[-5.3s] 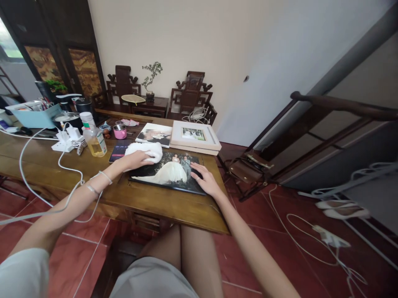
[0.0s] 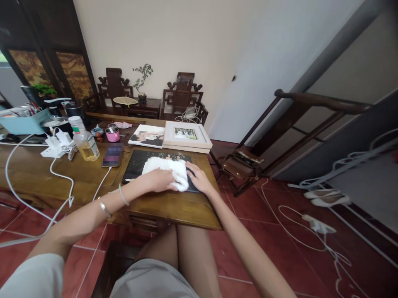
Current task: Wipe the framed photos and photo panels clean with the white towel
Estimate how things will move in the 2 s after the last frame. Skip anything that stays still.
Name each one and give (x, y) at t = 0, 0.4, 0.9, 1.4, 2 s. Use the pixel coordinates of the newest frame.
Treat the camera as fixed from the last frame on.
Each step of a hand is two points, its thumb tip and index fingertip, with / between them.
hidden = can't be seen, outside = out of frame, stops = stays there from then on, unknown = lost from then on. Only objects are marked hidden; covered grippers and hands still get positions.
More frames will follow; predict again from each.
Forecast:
white towel: (166, 173) (165, 160) (162, 173) (162, 169) (154, 153)
left hand: (177, 189)/(179, 185) (175, 171)/(177, 169) (174, 190)/(175, 187) (172, 187)/(175, 185) (163, 164)/(164, 164)

